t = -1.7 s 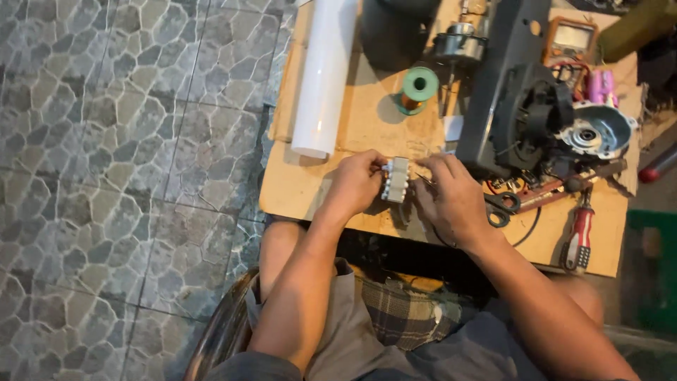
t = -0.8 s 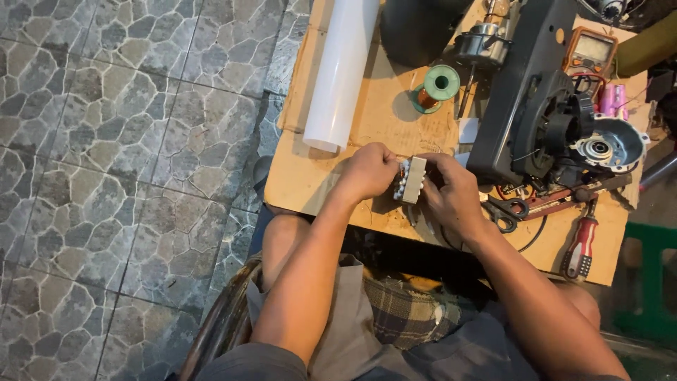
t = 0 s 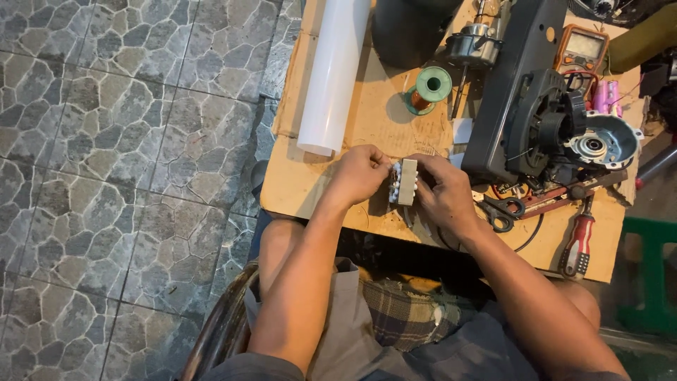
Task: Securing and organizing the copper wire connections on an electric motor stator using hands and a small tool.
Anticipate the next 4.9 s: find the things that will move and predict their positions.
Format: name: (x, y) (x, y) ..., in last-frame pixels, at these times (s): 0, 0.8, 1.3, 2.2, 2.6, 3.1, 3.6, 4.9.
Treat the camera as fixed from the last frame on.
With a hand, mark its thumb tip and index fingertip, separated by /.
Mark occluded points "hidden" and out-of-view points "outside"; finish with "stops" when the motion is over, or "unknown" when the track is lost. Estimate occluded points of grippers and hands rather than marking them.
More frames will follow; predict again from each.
left hand: (387, 167)/(387, 169) (382, 178)/(388, 174) stops
right hand: (409, 173)/(407, 156) (410, 172)/(407, 156) (409, 172)/(406, 156) (417, 174)/(414, 166) (421, 173)/(416, 165) (473, 209)/(473, 206) (473, 216)/(472, 208) (466, 208)/(467, 206)

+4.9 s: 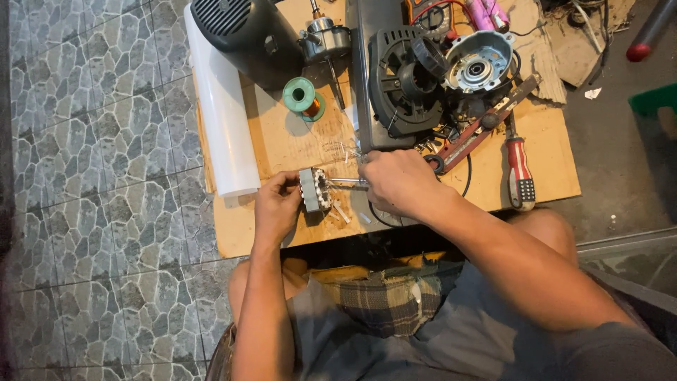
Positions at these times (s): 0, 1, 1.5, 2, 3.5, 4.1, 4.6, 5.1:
right hand: (378, 186)/(381, 183) (376, 188)/(375, 183) (371, 187)/(364, 180) (368, 192)/(362, 184) (375, 196)/(374, 191) (325, 181)/(323, 175) (318, 179)/(319, 174) (315, 180)/(314, 175)

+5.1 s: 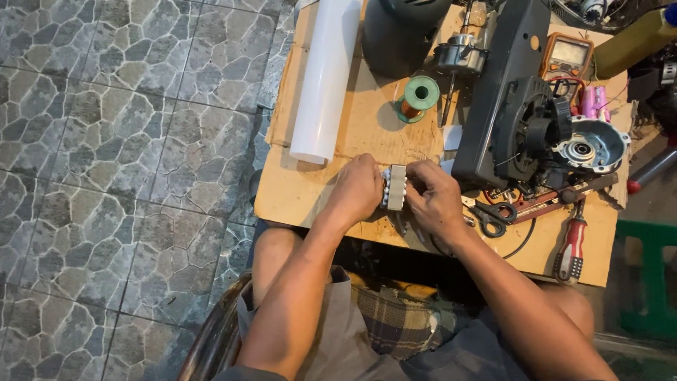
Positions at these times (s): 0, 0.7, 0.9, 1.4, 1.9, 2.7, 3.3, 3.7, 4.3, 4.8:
small white insulation strip: hidden hidden hidden (367, 179) (371, 165) hidden hidden hidden hidden hidden
left hand: (373, 172)/(373, 176) (374, 180)/(378, 180) (374, 183)/(376, 182) (363, 185)/(360, 181) (365, 175)/(363, 170) (373, 184)/(379, 177) (373, 182)/(381, 176) (374, 182)/(382, 174) (368, 182)/(376, 176) (374, 181)/(372, 178)
right hand: (399, 180)/(401, 175) (400, 178)/(401, 173) (400, 178)/(403, 173) (399, 179)/(402, 175) (399, 179)/(401, 176) (408, 184)/(411, 177) (415, 183)/(405, 181) (421, 178)/(418, 172) (430, 164)/(418, 151) (367, 163)/(366, 161)

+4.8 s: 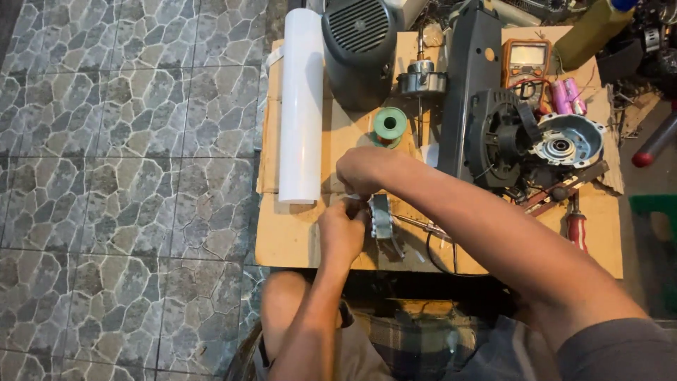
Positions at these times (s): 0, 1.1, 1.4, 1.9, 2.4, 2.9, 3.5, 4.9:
left hand: (365, 211)/(363, 208) (367, 208)/(375, 197) stops
right hand: (356, 193)/(355, 192) (424, 229)/(425, 224) (420, 222)/(413, 217) (415, 220)/(407, 214) (408, 218)/(399, 212) (409, 213)/(400, 213) (405, 211)/(401, 212) (403, 207)/(401, 212)

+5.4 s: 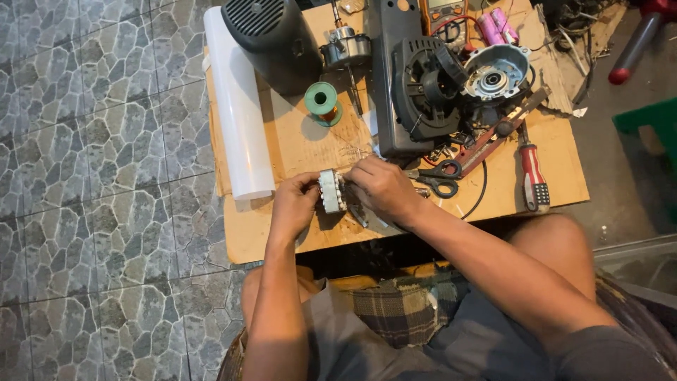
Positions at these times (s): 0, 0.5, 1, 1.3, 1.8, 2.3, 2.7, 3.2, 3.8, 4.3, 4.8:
gray motor stator with white insulation: (331, 192) (330, 191) (330, 191) (331, 192) (331, 192) (330, 193) (331, 192) (332, 192) (333, 195) (332, 178) (337, 165)
small needle-nose pliers: (421, 193) (421, 193) (421, 193) (421, 193) (421, 193) (421, 193) (421, 193) (421, 193) (421, 193) (421, 193) (377, 184)
left hand: (319, 190)/(327, 176) (319, 189)/(327, 176) (318, 189)/(326, 176) (318, 191)/(326, 177) (319, 190)/(327, 177) (320, 189)/(329, 176) (319, 189)/(329, 176) (317, 189)/(323, 181) (319, 191)/(326, 187) (327, 167)/(325, 152) (352, 182)/(335, 134)
right hand: (349, 182)/(348, 180) (347, 182)/(350, 184) (352, 186)/(346, 184) (354, 183)/(354, 183) (352, 186)/(355, 185) (352, 192)/(347, 188) (350, 195)/(349, 193) (355, 196)/(350, 191) (340, 225)/(330, 168) (344, 208)/(345, 159) (397, 190)/(392, 184)

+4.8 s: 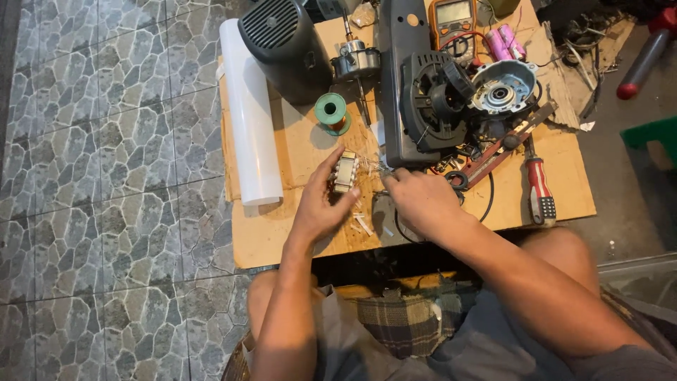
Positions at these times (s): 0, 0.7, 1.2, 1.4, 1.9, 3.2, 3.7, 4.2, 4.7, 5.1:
gray motor stator with white insulation: (345, 173) (333, 194) stops
small needle-nose pliers: (383, 193) (438, 196) (438, 196) (438, 196) (390, 192) (354, 191) stops
left hand: (359, 190)/(343, 142) (344, 220)/(325, 172) (342, 221)/(317, 178) (342, 221)/(322, 174) (346, 226)/(321, 167) (316, 197)/(326, 179) (316, 198)/(327, 179) (317, 198)/(327, 180) (318, 197)/(329, 178) (324, 199)/(333, 178)
right hand: (403, 199)/(397, 192) (363, 200)/(361, 197) (363, 204)/(362, 204) (361, 200)/(358, 194) (400, 194)/(390, 190) (371, 192)/(372, 194) (371, 193)/(372, 194) (370, 192)/(373, 194) (366, 191)/(369, 194) (367, 189)/(367, 194)

